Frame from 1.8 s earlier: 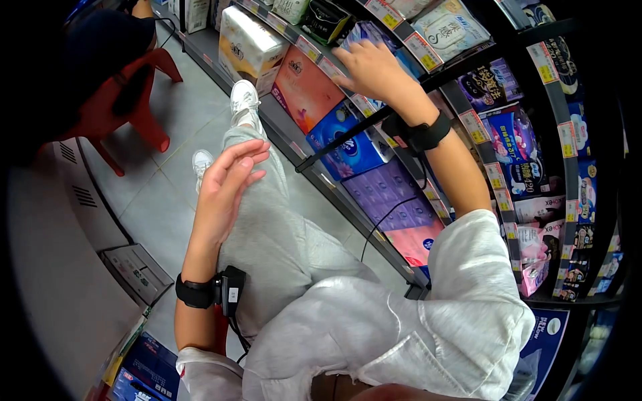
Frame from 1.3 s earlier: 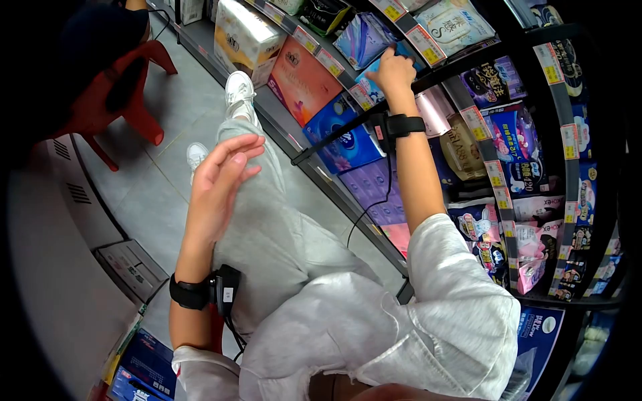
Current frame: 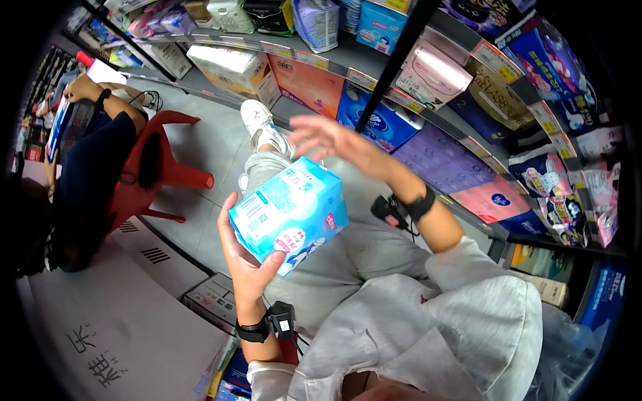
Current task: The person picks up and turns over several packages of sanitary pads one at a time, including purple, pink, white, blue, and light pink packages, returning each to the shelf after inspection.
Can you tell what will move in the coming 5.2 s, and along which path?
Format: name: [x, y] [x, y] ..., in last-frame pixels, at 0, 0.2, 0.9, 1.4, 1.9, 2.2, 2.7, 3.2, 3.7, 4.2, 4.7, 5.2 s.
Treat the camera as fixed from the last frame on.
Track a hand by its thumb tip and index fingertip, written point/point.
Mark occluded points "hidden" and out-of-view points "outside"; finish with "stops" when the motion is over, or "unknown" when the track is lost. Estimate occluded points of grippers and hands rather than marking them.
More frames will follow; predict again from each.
light blue sanitary pad package: [289, 216] [293, 219] [292, 217] [302, 221] [303, 229] [305, 228] [303, 229] [273, 203] [289, 208] [287, 207] [282, 207] [280, 209]
left hand: [284, 249]/[232, 192] [276, 247]/[233, 191] [280, 258]/[232, 199] [315, 263]/[241, 194] [317, 265]/[255, 207] [318, 260]/[259, 211] [314, 256]/[261, 215] [233, 241]/[222, 207] [287, 229]/[250, 191] [249, 220]/[237, 194] [252, 219]/[239, 195] [282, 228]/[244, 196]
right hand: [332, 134]/[296, 115] [319, 65]/[300, 62] [338, 195]/[299, 151] [327, 267]/[304, 164] [326, 272]/[311, 178] [320, 260]/[313, 187] [317, 254]/[310, 193] [308, 247]/[308, 156] [307, 215]/[310, 148] [316, 191]/[317, 176] [314, 200]/[320, 201] [315, 210]/[321, 208]

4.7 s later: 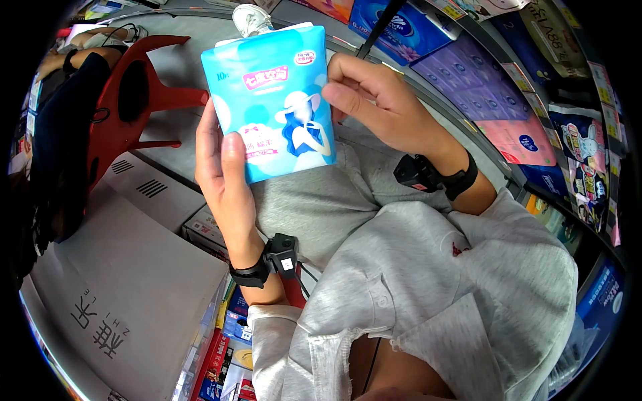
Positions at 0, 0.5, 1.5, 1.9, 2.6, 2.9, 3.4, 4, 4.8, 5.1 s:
light blue sanitary pad package: [271, 102] [269, 104] [266, 99] [267, 86] [267, 101] [277, 99] [261, 103] [261, 102] [264, 97] [262, 96]
left hand: [232, 128]/[216, 99] [275, 137]/[222, 98] [288, 160]/[224, 94] [292, 144]/[217, 91] [278, 169]/[219, 95] [292, 176]/[220, 100] [282, 152]/[226, 93] [275, 148]/[225, 93] [259, 138]/[211, 90] [254, 136]/[211, 90]
right hand: [324, 94]/[333, 99] [326, 110]/[334, 109] [337, 128]/[327, 109] [332, 116]/[322, 59] [320, 146]/[315, 30] [314, 159]/[302, 33] [295, 136]/[288, 38] [304, 112]/[290, 40] [311, 108]/[297, 35] [306, 110]/[297, 37]

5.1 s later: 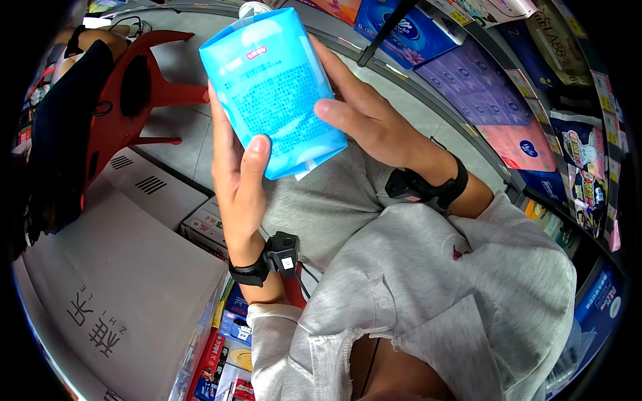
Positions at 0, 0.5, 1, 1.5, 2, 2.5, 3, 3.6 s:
light blue sanitary pad package: [273, 92] [275, 89] [291, 78] [278, 86] [284, 86] [273, 99] [274, 103] [278, 102]
left hand: [264, 133]/[220, 85] [238, 136]/[236, 99] [307, 145]/[240, 80] [281, 141]/[238, 85] [262, 137]/[215, 90] [284, 153]/[216, 93] [258, 150]/[234, 90] [290, 160]/[227, 86]
right hand: [320, 108]/[310, 36] [325, 113]/[335, 6] [321, 96]/[337, 16] [331, 117]/[336, 25] [314, 142]/[308, 39] [302, 150]/[313, 45] [312, 139]/[317, 41] [306, 142]/[319, 42]

